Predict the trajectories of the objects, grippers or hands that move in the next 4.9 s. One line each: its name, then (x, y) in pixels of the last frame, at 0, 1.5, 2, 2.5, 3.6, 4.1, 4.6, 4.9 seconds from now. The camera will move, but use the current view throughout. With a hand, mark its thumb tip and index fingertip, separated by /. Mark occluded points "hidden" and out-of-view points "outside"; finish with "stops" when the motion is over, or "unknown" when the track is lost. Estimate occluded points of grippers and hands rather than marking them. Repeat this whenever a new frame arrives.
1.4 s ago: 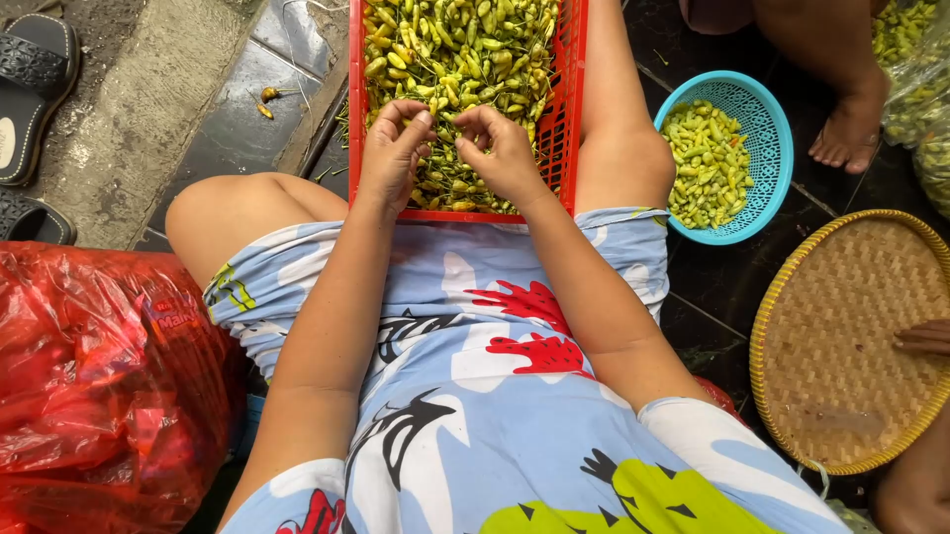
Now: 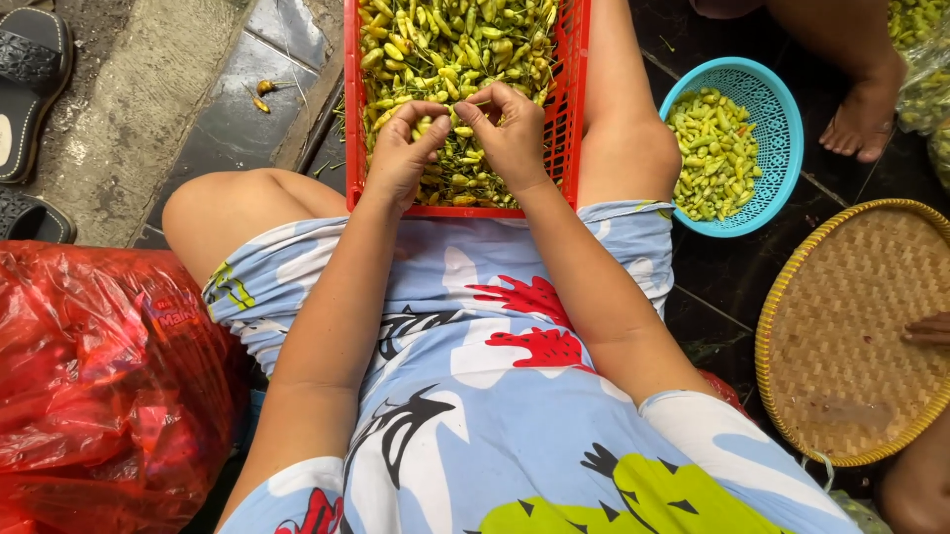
handful of green chili peppers: (422, 131) (434, 143) (405, 125) (428, 143) (404, 128) (425, 134) (415, 132) (403, 124)
left hand: (448, 120)/(443, 113) (468, 143)/(455, 137) (402, 97)/(408, 95) (449, 123)/(450, 129) (405, 105)/(401, 93) (438, 116)/(436, 110) (410, 104)/(416, 105) (390, 98)/(392, 99)
right hand: (456, 103)/(466, 108) (465, 115)/(473, 131) (449, 168)/(453, 160) (456, 129)/(460, 145) (457, 116)/(455, 91) (444, 107)/(452, 109) (466, 101)/(471, 85) (447, 102)/(457, 97)

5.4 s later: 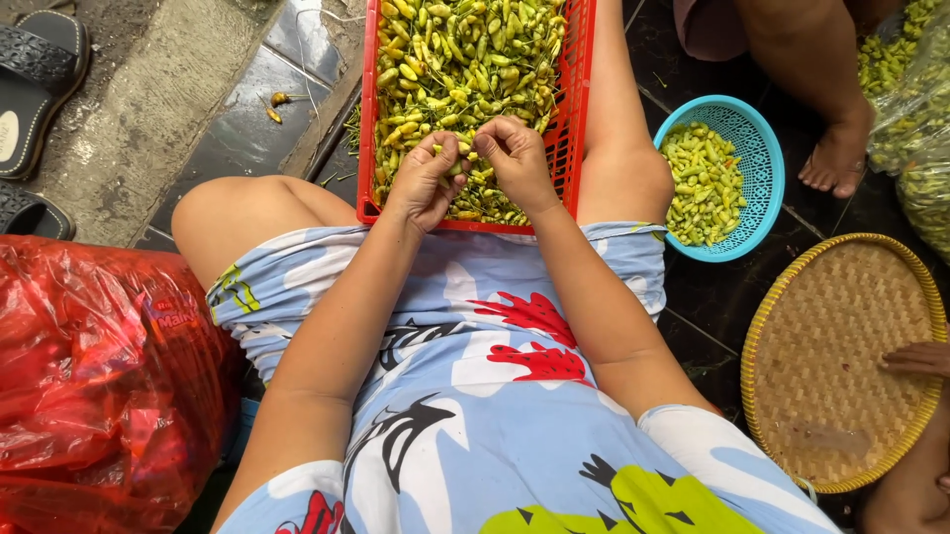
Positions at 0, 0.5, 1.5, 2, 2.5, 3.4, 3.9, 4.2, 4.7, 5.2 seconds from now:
handful of green chili peppers: (445, 168) (417, 152) (412, 149) (427, 153) (407, 149) (419, 149) (412, 149) (413, 150) (431, 143) (424, 142)
left hand: (454, 138)/(456, 141) (411, 117)/(411, 118) (413, 119)/(406, 104) (440, 128)/(438, 125) (402, 117)/(402, 110) (413, 107)/(423, 114) (398, 100)/(409, 119) (404, 105)/(407, 114) (453, 131)/(452, 127) (439, 121)/(442, 118)
right hand: (472, 131)/(471, 147) (457, 121)/(465, 115) (446, 120)/(450, 120) (452, 103)/(460, 132) (428, 179)/(437, 159) (470, 118)/(469, 114) (470, 145)/(456, 127) (451, 153)/(460, 142) (458, 134)/(464, 132) (463, 107)/(465, 109)

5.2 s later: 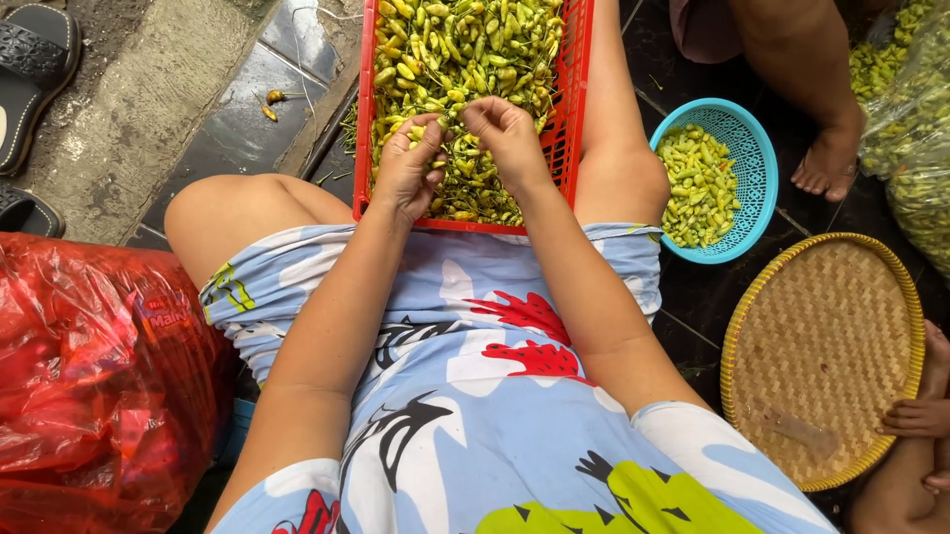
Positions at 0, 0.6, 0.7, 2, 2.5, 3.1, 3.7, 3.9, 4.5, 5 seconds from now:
handful of green chili peppers: (422, 142) (426, 150) (436, 156) (423, 141) (425, 149) (472, 161) (678, 126) (741, 172) hidden hidden
left hand: (437, 121)/(440, 118) (415, 109)/(431, 115) (434, 119)/(444, 121) (435, 123)/(433, 110) (440, 129)/(435, 122) (501, 153)/(497, 147) (414, 137)/(423, 113) (338, 116)/(349, 93) (336, 115)/(353, 94) (346, 111)/(364, 94)
right hand: (461, 107)/(463, 110) (461, 127)/(458, 115) (456, 118)/(458, 114) (455, 126)/(461, 118) (466, 115)/(464, 125) (488, 116)/(459, 114) (706, 90)/(706, 83) (780, 156)/(771, 148) (430, 126)/(430, 113) (433, 159)/(429, 143)

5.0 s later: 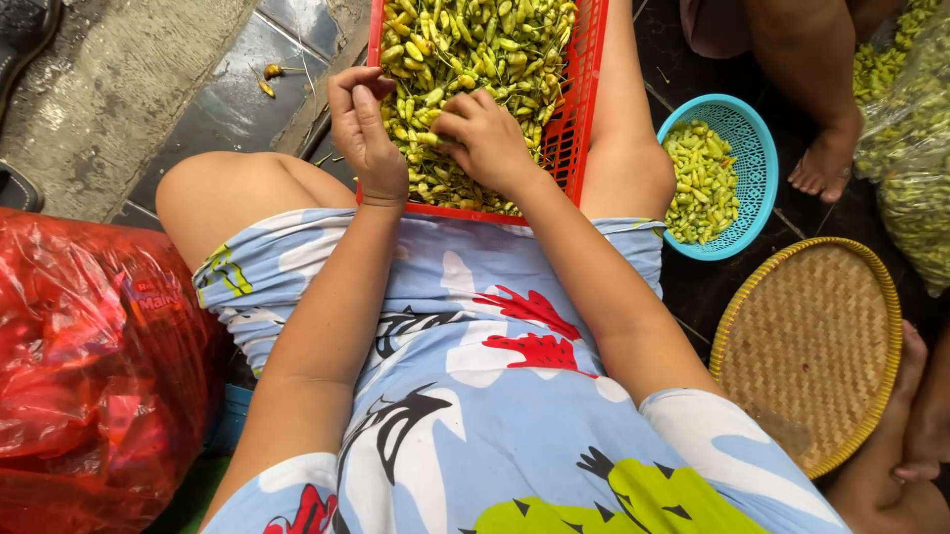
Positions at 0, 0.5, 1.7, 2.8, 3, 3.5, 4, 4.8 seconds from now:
small handful of green chili peppers: hidden hidden (469, 124) hidden hidden hidden (485, 152) hidden
left hand: (358, 93)/(377, 75) (456, 148)/(460, 127) (469, 124)/(472, 114) (486, 150)/(481, 143) (483, 139)/(483, 141) (456, 113)/(468, 117) (502, 153)/(492, 134) (461, 115)/(456, 121)
right hand: (439, 147)/(437, 130) (483, 140)/(482, 117) (509, 123)/(514, 115) (498, 127)/(492, 138) (495, 128)/(497, 134) (520, 166)/(518, 166) (517, 161)/(515, 163) (523, 128)/(522, 132)

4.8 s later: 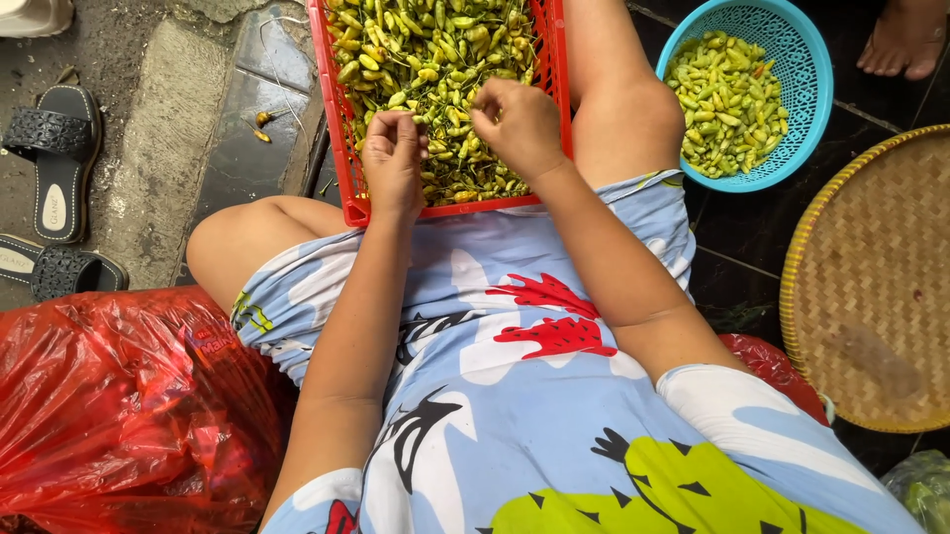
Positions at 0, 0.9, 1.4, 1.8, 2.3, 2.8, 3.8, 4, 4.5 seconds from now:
small handful of green chili peppers: hidden hidden (412, 142) (411, 144) (414, 140) (380, 130) (382, 136) (384, 134) (410, 144)
left hand: (409, 115)/(406, 122) (448, 130)/(442, 133) (407, 115)/(417, 117) (415, 119)/(414, 113) (426, 130)/(426, 127) (367, 106)/(374, 104) (376, 115)/(374, 103) (378, 111)/(373, 100) (428, 128)/(427, 122)
right hand: (475, 109)/(474, 114) (450, 120)/(455, 124) (446, 109)/(453, 96) (468, 103)/(459, 80) (427, 119)/(432, 125) (434, 165)/(433, 145) (421, 165)/(418, 160) (425, 141)/(423, 134) (420, 114)/(431, 114)

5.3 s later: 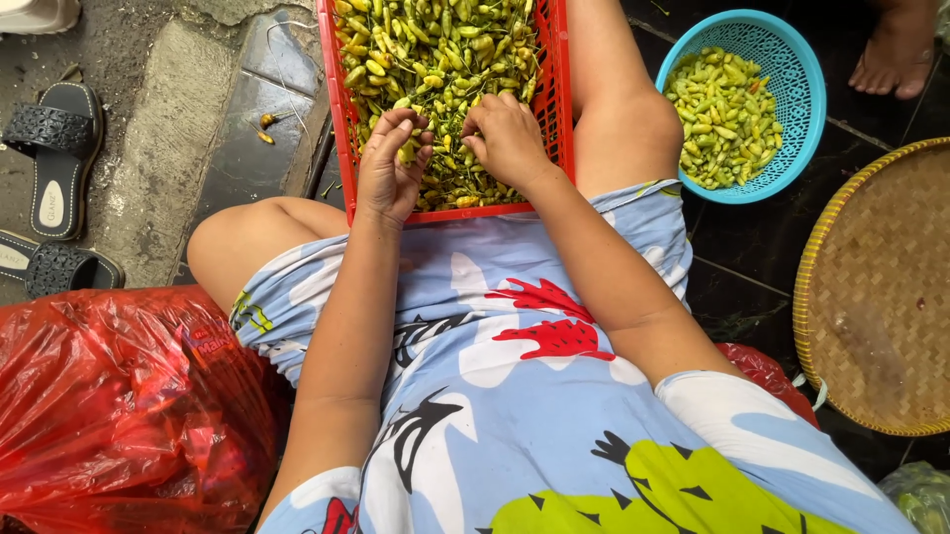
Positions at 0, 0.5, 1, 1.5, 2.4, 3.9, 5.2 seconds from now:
left hand: (411, 123)/(409, 116) (438, 129)/(434, 122) (436, 132)/(426, 135) (405, 117)/(409, 118) (430, 132)/(427, 120) (391, 119)/(384, 101) (408, 114)/(408, 111)
right hand: (464, 139)/(470, 135) (450, 129)/(453, 121) (442, 122)/(446, 128) (452, 146)/(451, 141) (458, 136)/(452, 128) (454, 140)/(452, 129) (453, 108)/(456, 103)

